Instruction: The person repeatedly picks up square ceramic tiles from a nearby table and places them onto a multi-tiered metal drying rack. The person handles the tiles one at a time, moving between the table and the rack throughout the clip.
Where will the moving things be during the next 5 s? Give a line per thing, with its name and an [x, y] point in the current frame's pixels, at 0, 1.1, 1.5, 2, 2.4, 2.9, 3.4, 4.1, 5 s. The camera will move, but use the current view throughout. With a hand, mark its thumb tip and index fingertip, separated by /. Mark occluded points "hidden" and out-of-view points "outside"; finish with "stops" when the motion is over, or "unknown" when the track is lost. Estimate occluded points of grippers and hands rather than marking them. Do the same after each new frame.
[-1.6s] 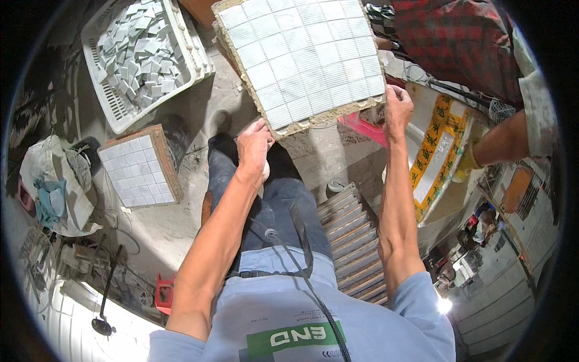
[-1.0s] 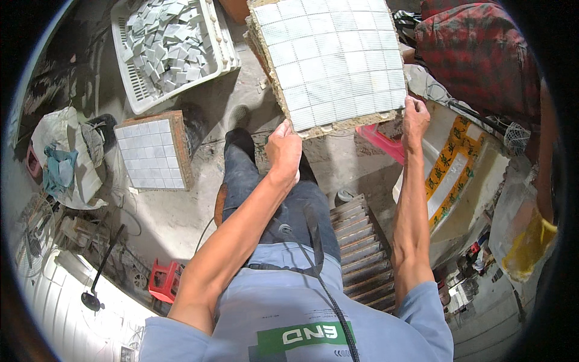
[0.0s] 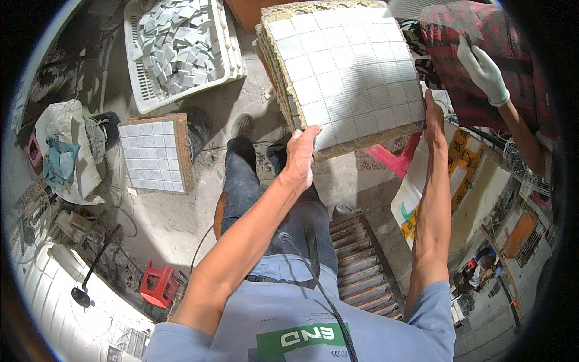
white mosaic tile board: [346, 77] [316, 260] [283, 319] [274, 348] [277, 356] [287, 358] [289, 361] [290, 354] hidden
left hand: [316, 129]/[317, 130] [277, 225]/[274, 223] [298, 303]/[293, 290] [305, 340]/[304, 329] [313, 350]/[314, 339] [325, 361]/[329, 346] [323, 347]/[319, 345] [326, 352]/[321, 347] [221, 193]/[227, 184]
right hand: [428, 88]/[418, 100] [280, 306]/[274, 294] [224, 323]/[225, 318] [216, 343]/[213, 332] [222, 351]/[227, 343] [247, 358]/[253, 355] [249, 360]/[254, 356] [258, 360]/[261, 355] [270, 287]/[266, 286]

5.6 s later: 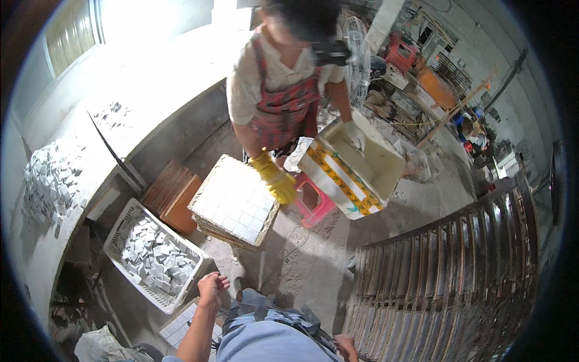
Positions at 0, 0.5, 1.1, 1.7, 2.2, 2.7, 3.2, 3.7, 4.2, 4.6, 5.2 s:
white mosaic tile board: [235, 200] [235, 200] [235, 200] [239, 201] [238, 197] [240, 202] [241, 202] [236, 207] [296, 264] [372, 304] [414, 326]
left hand: [216, 275]/[217, 271] [208, 262]/[210, 260] [232, 261]/[234, 262] [254, 240]/[251, 241] [252, 241]/[250, 241] [250, 244]/[246, 246] [229, 247]/[241, 242] [215, 255]/[225, 248] [234, 283]/[247, 288] [304, 286]/[303, 282] [383, 278]/[380, 279]
right hand: [336, 336]/[335, 336] [339, 286]/[337, 285] [289, 200]/[295, 189] [288, 187]/[291, 184] [284, 176]/[282, 183] [285, 182]/[284, 187] [281, 172]/[280, 185] [284, 180]/[279, 195] [361, 284]/[356, 288] [373, 359]/[374, 358] outside

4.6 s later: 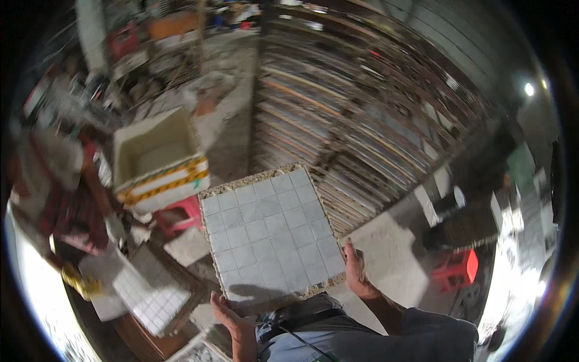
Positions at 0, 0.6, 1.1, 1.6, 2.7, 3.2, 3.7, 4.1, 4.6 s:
white mosaic tile board: [270, 238] [321, 206] [330, 197] [343, 167] [360, 132] [364, 137] hidden hidden hidden
left hand: [214, 301]/[217, 292] [234, 230]/[242, 225] [246, 195]/[247, 191] [273, 137]/[271, 145] [310, 119]/[318, 124] [301, 128]/[309, 135] [228, 327]/[228, 326] [239, 333]/[236, 332] [212, 335]/[210, 333]
right hand: [343, 251]/[346, 244] [376, 259]/[364, 260] [383, 249]/[367, 255] [398, 213]/[383, 209] [402, 178]/[394, 176] [395, 189]/[384, 188] [341, 270]/[345, 273] [289, 201]/[288, 205] [235, 246]/[237, 248]

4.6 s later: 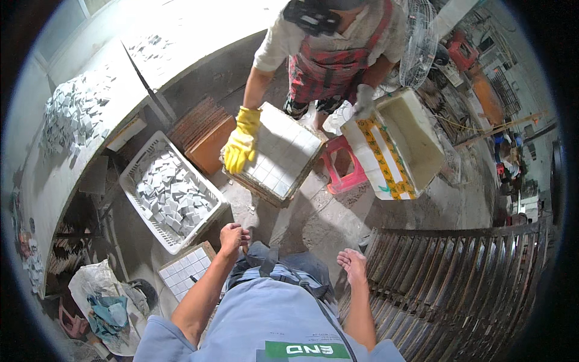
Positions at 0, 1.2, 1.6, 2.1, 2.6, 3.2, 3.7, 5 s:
white mosaic tile board: [274, 151] [274, 151] [270, 152] [272, 152] [273, 152] [274, 151] [267, 158] [410, 327]
left hand: [242, 230]/[241, 225] [270, 201]/[271, 204] [274, 196]/[276, 197] [276, 197]/[276, 200] [275, 199]/[276, 203] [269, 193]/[276, 196] [244, 200]/[252, 197] [389, 274]/[386, 267]
right hand: [350, 251]/[346, 251] [318, 152]/[323, 138] [316, 147]/[321, 137] [320, 141]/[323, 138] [321, 133]/[322, 137] [317, 125]/[319, 135] [318, 141]/[314, 153] outside

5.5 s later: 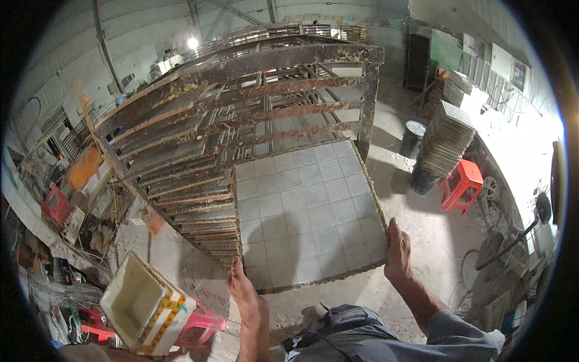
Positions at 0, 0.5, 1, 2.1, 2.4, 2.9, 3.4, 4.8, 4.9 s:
white mosaic tile board: [306, 214] [299, 172] [299, 145] [276, 144] stops
left hand: [249, 274]/[241, 260] [227, 192]/[239, 190] [239, 164]/[247, 165] [243, 209]/[253, 215] [253, 353]/[258, 352] outside outside outside outside
right hand: [394, 222]/[389, 242] [387, 169]/[373, 176] [375, 142]/[362, 146] [348, 234]/[350, 241] [349, 275]/[351, 274] [296, 295]/[299, 294] [291, 319]/[295, 319] outside outside

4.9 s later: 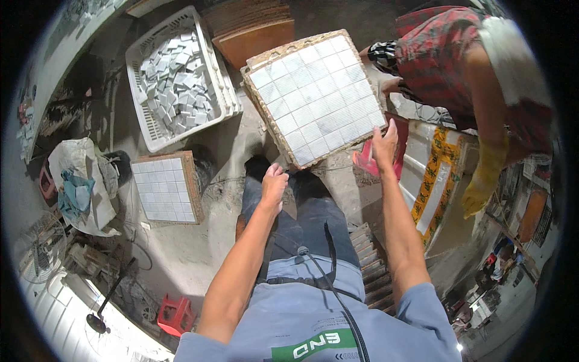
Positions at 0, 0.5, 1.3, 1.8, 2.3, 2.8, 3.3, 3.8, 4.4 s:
white mosaic tile board: [317, 100] [317, 98] [324, 96] [323, 107] [318, 187] [326, 304] [308, 346] outside outside
left hand: [286, 175]/[276, 164] [301, 167]/[292, 153] [300, 162]/[297, 154] [272, 153]/[281, 157] [236, 172]/[251, 179] [286, 245]/[288, 253] [290, 315]/[279, 315] outside/[321, 357] outside
right hand: [377, 128]/[393, 119] [383, 116]/[392, 113] [399, 93]/[389, 107] [408, 118]/[391, 130] [375, 255]/[359, 247] [299, 348]/[295, 335] outside/[271, 359] outside outside

